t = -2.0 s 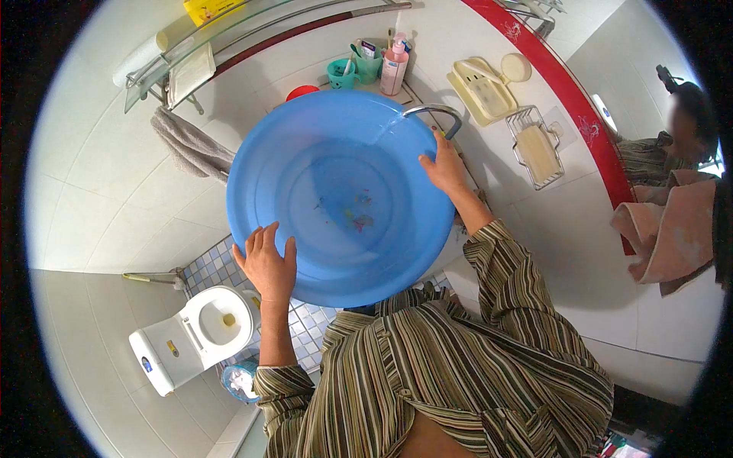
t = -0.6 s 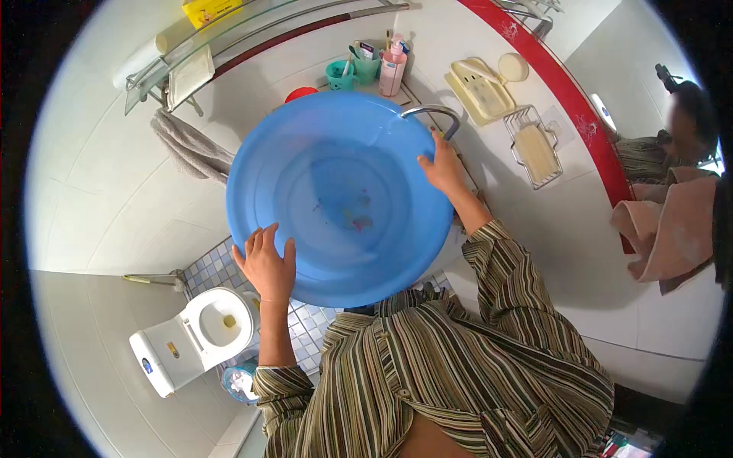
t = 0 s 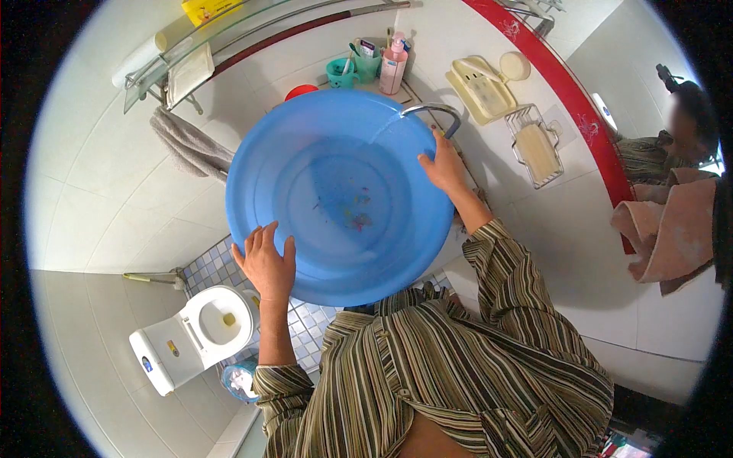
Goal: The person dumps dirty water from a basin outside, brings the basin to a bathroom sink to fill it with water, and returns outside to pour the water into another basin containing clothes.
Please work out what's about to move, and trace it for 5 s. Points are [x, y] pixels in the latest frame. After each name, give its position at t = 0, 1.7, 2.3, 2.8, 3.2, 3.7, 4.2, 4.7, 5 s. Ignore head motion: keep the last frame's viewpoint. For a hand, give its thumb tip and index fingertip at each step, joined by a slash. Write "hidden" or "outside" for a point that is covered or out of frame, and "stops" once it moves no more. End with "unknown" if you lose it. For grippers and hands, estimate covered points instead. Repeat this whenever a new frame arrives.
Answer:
left hand: [288, 241]/[272, 226] [289, 240]/[273, 225] [292, 242]/[279, 223] [299, 247]/[288, 229] stops

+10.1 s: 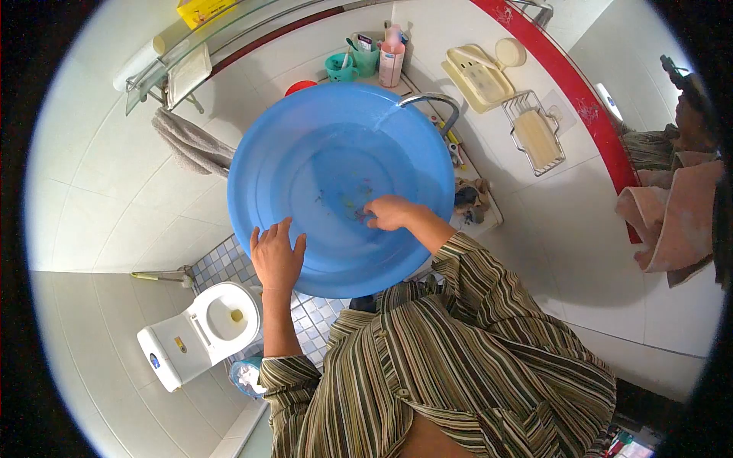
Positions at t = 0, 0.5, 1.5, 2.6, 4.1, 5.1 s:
right hand: [371, 228]/[368, 214] [371, 228]/[368, 214] [371, 228]/[368, 214] [370, 227]/[367, 214] [370, 226]/[367, 212] [417, 164]/[425, 142]

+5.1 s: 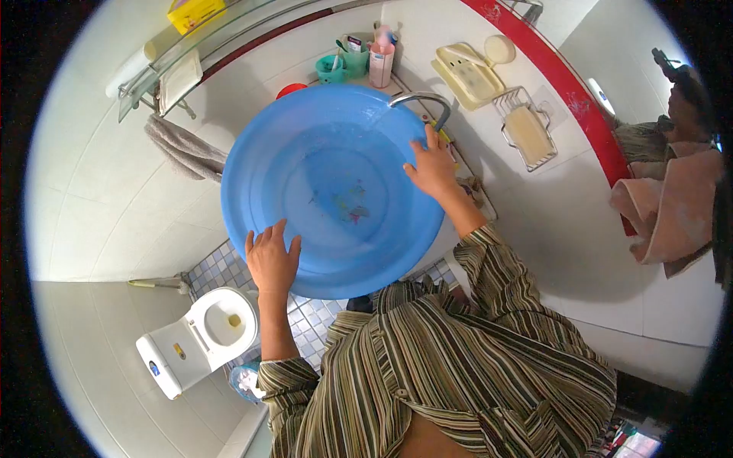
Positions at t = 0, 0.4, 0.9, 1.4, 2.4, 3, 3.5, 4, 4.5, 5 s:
left hand: [295, 239]/[282, 224] [294, 239]/[282, 224] [294, 239]/[281, 222] [294, 239]/[281, 222] [294, 240]/[281, 222] [301, 235]/[268, 204] [301, 241]/[280, 218] unknown

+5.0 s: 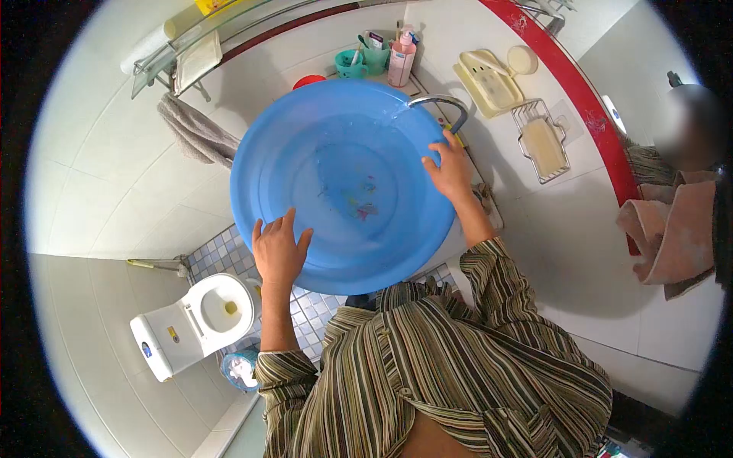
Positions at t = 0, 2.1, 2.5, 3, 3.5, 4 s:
right hand: [426, 160]/[433, 147] [426, 161]/[433, 148] [426, 160]/[434, 148] [427, 160]/[434, 147] [477, 172]/[481, 168] [468, 171]/[473, 173]

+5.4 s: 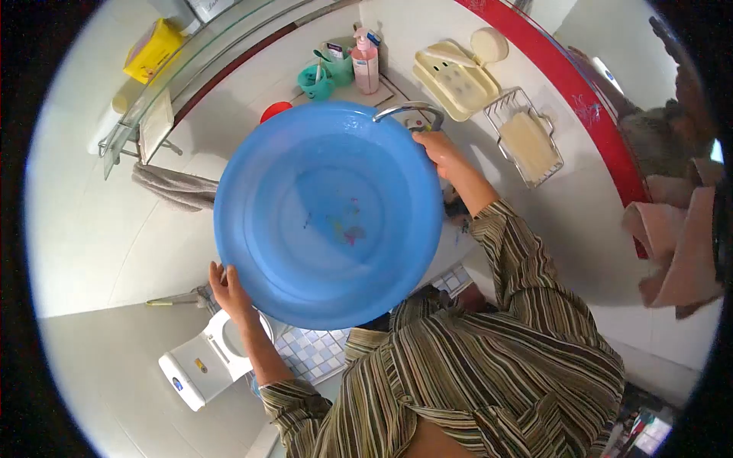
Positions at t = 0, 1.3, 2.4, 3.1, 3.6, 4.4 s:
large blue plastic basin: [328, 215] [458, 259] [600, 305] [634, 319] [656, 284] [673, 267]
left hand: [229, 267]/[219, 260] [328, 266]/[334, 261] [590, 253]/[586, 252] [639, 259]/[635, 260] [656, 222]/[651, 225] [670, 208]/[666, 211]
right hand: [414, 132]/[408, 142] [534, 224]/[528, 227] [610, 348]/[606, 347] [636, 359]/[630, 359] [666, 309]/[661, 309] [676, 304]/[672, 304]

